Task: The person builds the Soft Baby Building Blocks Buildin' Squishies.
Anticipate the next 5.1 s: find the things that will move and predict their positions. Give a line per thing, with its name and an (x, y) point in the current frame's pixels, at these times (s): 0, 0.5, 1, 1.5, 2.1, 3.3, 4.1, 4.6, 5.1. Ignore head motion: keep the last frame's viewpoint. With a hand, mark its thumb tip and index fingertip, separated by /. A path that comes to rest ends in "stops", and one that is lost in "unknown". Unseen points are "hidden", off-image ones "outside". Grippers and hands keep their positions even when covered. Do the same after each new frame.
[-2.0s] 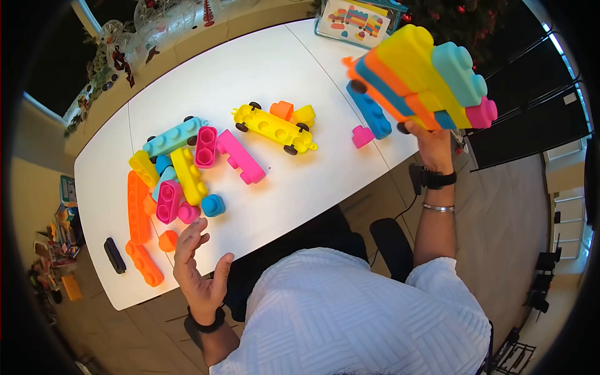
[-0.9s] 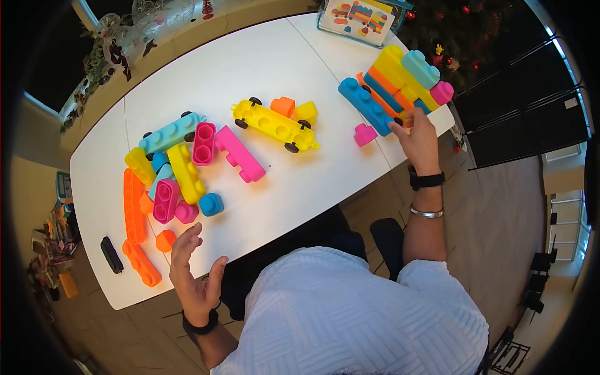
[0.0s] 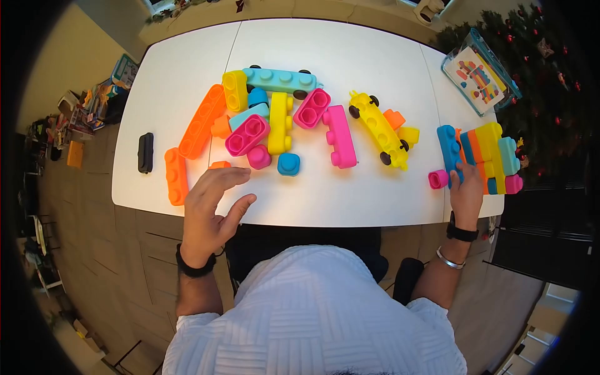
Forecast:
light blue wheeled base: (279, 81) (279, 81) (275, 75) (330, 120) (312, 205) (313, 200) (313, 200) (313, 194) (312, 189)
long orange four-stud block: (203, 121) (203, 121) (203, 121) (203, 121) (203, 121) (204, 121) (269, 182) (311, 201) (309, 203)
left hand: (253, 194)/(244, 175) (238, 211)/(230, 197) (224, 213)/(214, 200) (254, 207)/(241, 181) (279, 219)/(274, 196) (203, 158)/(187, 140) (243, 207)/(231, 170) (289, 215)/(293, 182) (279, 215)/(288, 182)
right hand: (455, 170)/(461, 162) (313, 84)/(317, 67) (297, 91)/(300, 70) (367, 145)/(359, 105) (339, 219)/(333, 194) (368, 193)/(371, 176) (353, 206)/(364, 173) (338, 217)/(342, 187) (332, 226)/(341, 191)

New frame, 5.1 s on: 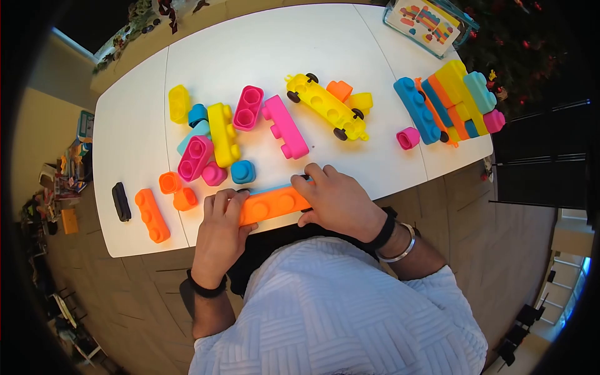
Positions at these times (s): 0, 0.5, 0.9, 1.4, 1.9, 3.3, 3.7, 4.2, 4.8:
long orange four-stud block: (276, 203) (273, 203) (284, 200) (288, 203) (285, 196) (283, 196) (283, 197) (276, 200) hidden
small blue one-stud block: (243, 172) (243, 172) (244, 172) (236, 205) (244, 210) (242, 207) (242, 208) (244, 212) (253, 210)
yellow three-stud block: (223, 135) (223, 135) (223, 135) (223, 135) (223, 135) (219, 130) (214, 143) (296, 233) (287, 203)
left hand: (249, 224)/(245, 191) (254, 224)/(241, 192) (231, 187)/(244, 169) (241, 215)/(232, 194) (253, 225)/(238, 201) (241, 179)/(229, 148) (223, 171)/(209, 151) (270, 281)/(258, 242) (261, 217)/(262, 183)
right hand: (304, 220)/(302, 183) (296, 223)/(298, 180) (312, 206)/(311, 177) (324, 199)/(323, 188) (317, 203)/(317, 191) (316, 201)/(316, 185) (315, 200)/(316, 185) (303, 211)/(280, 192) (307, 216)/(290, 177)

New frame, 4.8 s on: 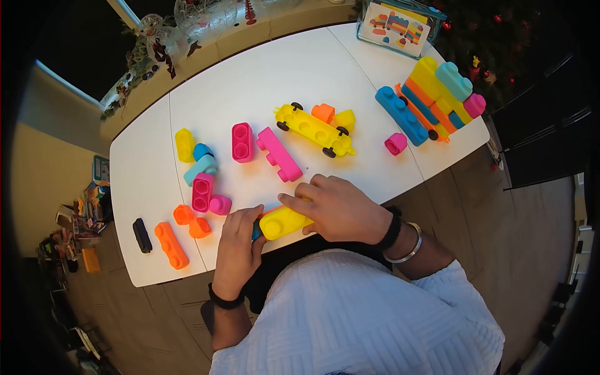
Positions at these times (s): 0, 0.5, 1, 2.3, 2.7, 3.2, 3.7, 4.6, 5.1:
yellow three-stud block: (286, 220) (283, 215) (281, 216) (283, 215) (263, 224) (262, 223) (265, 223) (264, 229) (263, 233)
pink two-stud block: (202, 192) (202, 192) (202, 192) (249, 229) (232, 235) (232, 235) (231, 237) (244, 231) (243, 231)
pink two-stud block: (243, 142) (243, 142) (243, 142) (243, 142) (243, 142) (243, 142) (238, 146) (271, 219) (278, 216)
left hand: (266, 236)/(261, 205) (271, 234)/(262, 203) (271, 235)/(260, 205) (244, 246)/(232, 225) (228, 248)/(225, 215) (235, 245)/(222, 219) (237, 246)/(223, 217) (248, 238)/(236, 213) (249, 240)/(237, 211)
right hand: (306, 230)/(285, 197) (300, 228)/(286, 198) (298, 230)/(286, 197) (292, 226)/(282, 200) (279, 235)/(258, 204) (248, 193)/(240, 175) (267, 182)/(243, 168) (287, 229)/(257, 201) (290, 234)/(264, 196)

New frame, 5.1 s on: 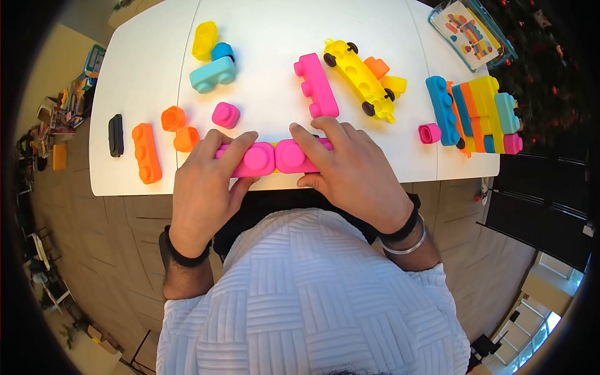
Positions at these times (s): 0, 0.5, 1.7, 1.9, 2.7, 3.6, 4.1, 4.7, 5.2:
long blue four-stud block: (442, 111) (442, 111) (442, 102) (441, 101) (282, 157) (291, 157) (288, 157) (290, 159) (335, 163)
small orange one-stud block: (187, 140) (187, 140) (187, 140) (187, 140) (187, 140) (186, 138) (229, 158) (227, 161) (281, 189)
left hand: (251, 172)/(251, 133) (250, 175)/(249, 131) (246, 183)/(217, 123) (238, 175)/(211, 123) (256, 176)/(227, 127) (189, 150)/(184, 119) (221, 177)/(243, 129) (225, 175)/(244, 135) (285, 200)/(290, 152)
right hand: (304, 181)/(296, 126) (302, 192)/(296, 130) (441, 115)/(452, 106) (442, 118)/(451, 105) (327, 172)/(295, 159) (331, 173)/(297, 162) (323, 174)/(290, 161) (316, 175)/(289, 160) (362, 161)/(344, 125)

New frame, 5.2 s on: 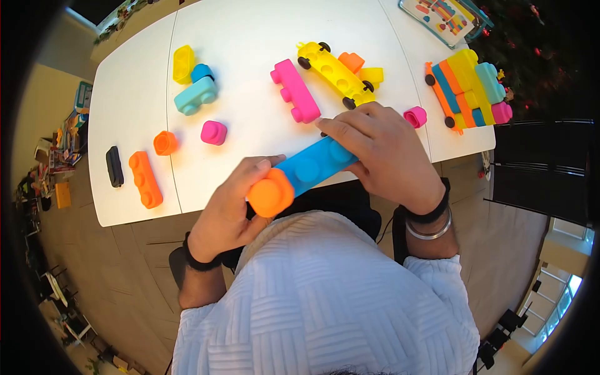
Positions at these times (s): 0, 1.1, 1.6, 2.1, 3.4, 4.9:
pink two-stud block: hidden (421, 59) (426, 63) (431, 68) stops
long blue four-stud block: (319, 162) (421, 38) (427, 43) stops
small orange one-stud block: (270, 194) (407, 6) stops
yellow wheeled base: (336, 75) (336, 75) (336, 75) (333, 69) (270, 165) (273, 166)
small pink one-stud block: (214, 132) (214, 132) (214, 132) (214, 132) (214, 132) (234, 176)
left hand: (278, 205)/(271, 158) (248, 198)/(238, 152) (241, 190)/(233, 149) (236, 188)/(230, 153) (231, 173)/(229, 138) (243, 187)/(239, 153)
right hand: (347, 156)/(320, 124) (425, 63)/(443, 46) (379, 70)/(393, 49) (352, 86)/(354, 72) (314, 169)/(304, 146) (302, 176)/(294, 153)

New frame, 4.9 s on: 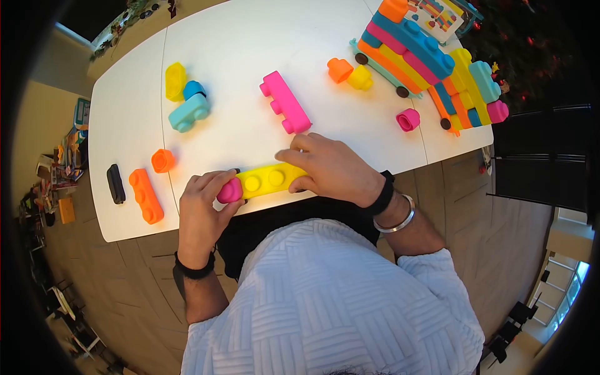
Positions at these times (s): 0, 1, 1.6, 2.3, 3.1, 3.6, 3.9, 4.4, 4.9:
yellow wheeled base: (267, 179) (255, 169) (261, 191) (280, 185) (322, 157) (323, 158) hidden hidden hidden
small pink one-stud block: (230, 190) (228, 191) (225, 191) (235, 188) (232, 189) (231, 188) (235, 188) (244, 188) hidden
pink three-stud block: (286, 102) (274, 180) (268, 175) (281, 171) (299, 162) (312, 154) (275, 171) (295, 168) hidden
small yellow one-stud block: (360, 78) (360, 78) (360, 78) (359, 81) (250, 181) (251, 183) (254, 182) (262, 180) (257, 183)
light blue two-stud block: (189, 112) (189, 112) (189, 112) (189, 112) (189, 112) (189, 112) (196, 112) (219, 131) (285, 172)
left hand: (240, 200)/(233, 168) (240, 198)/(232, 168) (239, 201)/(231, 167) (247, 200)/(240, 162) (247, 195)/(241, 160) (210, 153)/(199, 127) (195, 139)/(189, 110) (229, 156)/(204, 134) (273, 197)/(259, 158)
right hand: (296, 188)/(287, 165) (312, 171)/(275, 158) (298, 176)/(263, 158) (353, 93)/(356, 66) (262, 188)/(249, 174) (264, 195)/(249, 182) (265, 202)/(247, 176) (267, 181)/(270, 117) (294, 187)/(272, 152)

